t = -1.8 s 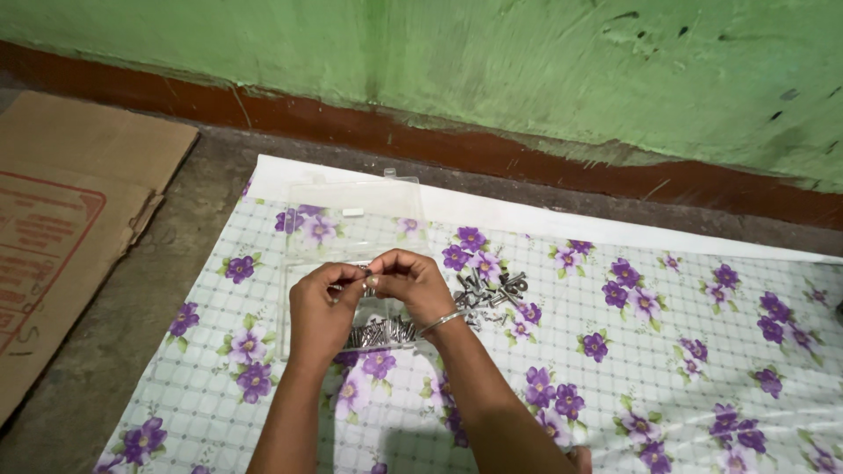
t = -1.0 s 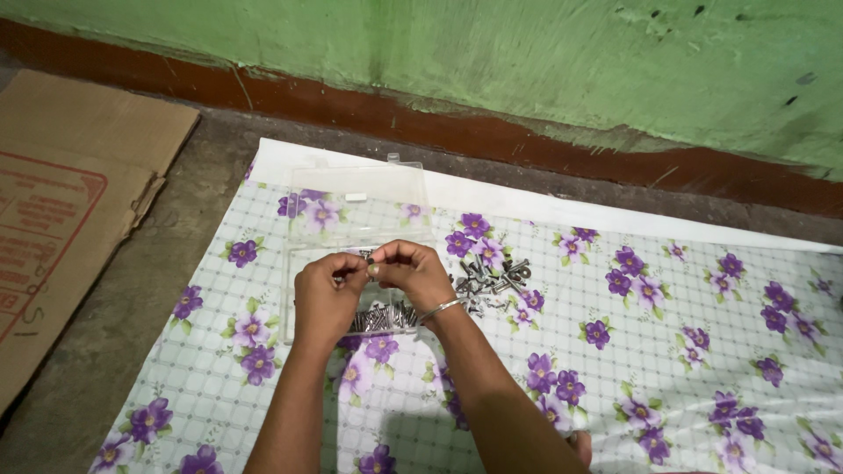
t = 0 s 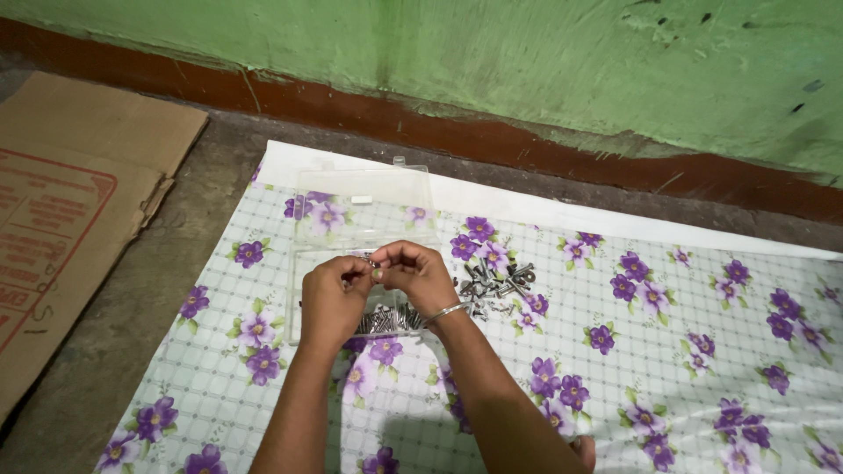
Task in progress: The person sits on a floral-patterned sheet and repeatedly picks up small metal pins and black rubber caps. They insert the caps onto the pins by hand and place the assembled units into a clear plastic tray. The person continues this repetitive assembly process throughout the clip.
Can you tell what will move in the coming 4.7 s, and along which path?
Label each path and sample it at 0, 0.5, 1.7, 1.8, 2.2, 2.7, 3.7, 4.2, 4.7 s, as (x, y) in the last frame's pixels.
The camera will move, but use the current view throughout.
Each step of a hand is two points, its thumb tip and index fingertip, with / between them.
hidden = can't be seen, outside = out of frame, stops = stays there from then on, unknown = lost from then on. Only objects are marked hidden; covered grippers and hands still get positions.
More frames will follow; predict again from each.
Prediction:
small black-capped pin: (373, 266) (371, 264) (314, 307) (312, 308) (313, 312) hidden hidden hidden hidden
left hand: (371, 272)/(368, 267) (362, 269)/(360, 267) (304, 311)/(297, 312) (305, 314)/(299, 317) (312, 325)/(301, 318) (338, 290)/(332, 283) (475, 274)/(485, 256) (466, 263)/(470, 251) (386, 267)/(385, 258)
right hand: (377, 274)/(375, 259) (381, 271)/(377, 261) (320, 312)/(320, 312) (320, 316)/(319, 315) (321, 321)/(316, 315) (350, 297)/(349, 290) (496, 268)/(496, 263) (488, 252)/(491, 250) (399, 256)/(394, 250)

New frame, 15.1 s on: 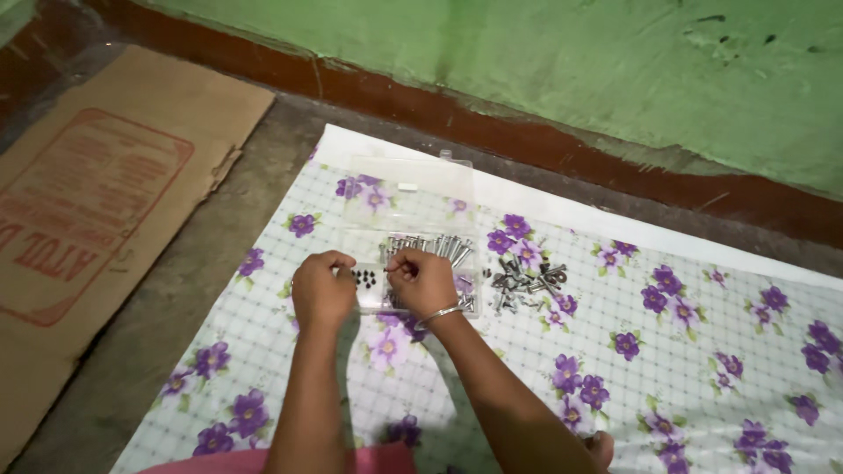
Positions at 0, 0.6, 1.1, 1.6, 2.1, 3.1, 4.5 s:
left hand: (345, 267)/(350, 260) (337, 290)/(339, 287) (334, 287)/(333, 291) (339, 288)/(334, 290) (382, 274)/(390, 263) (524, 277)/(528, 270) (421, 259)/(416, 256)
right hand: (393, 275)/(391, 269) (349, 286)/(349, 286) (343, 288)/(347, 287) (344, 290)/(345, 287) (432, 262)/(431, 257) (542, 283)/(539, 278) (427, 257)/(431, 250)

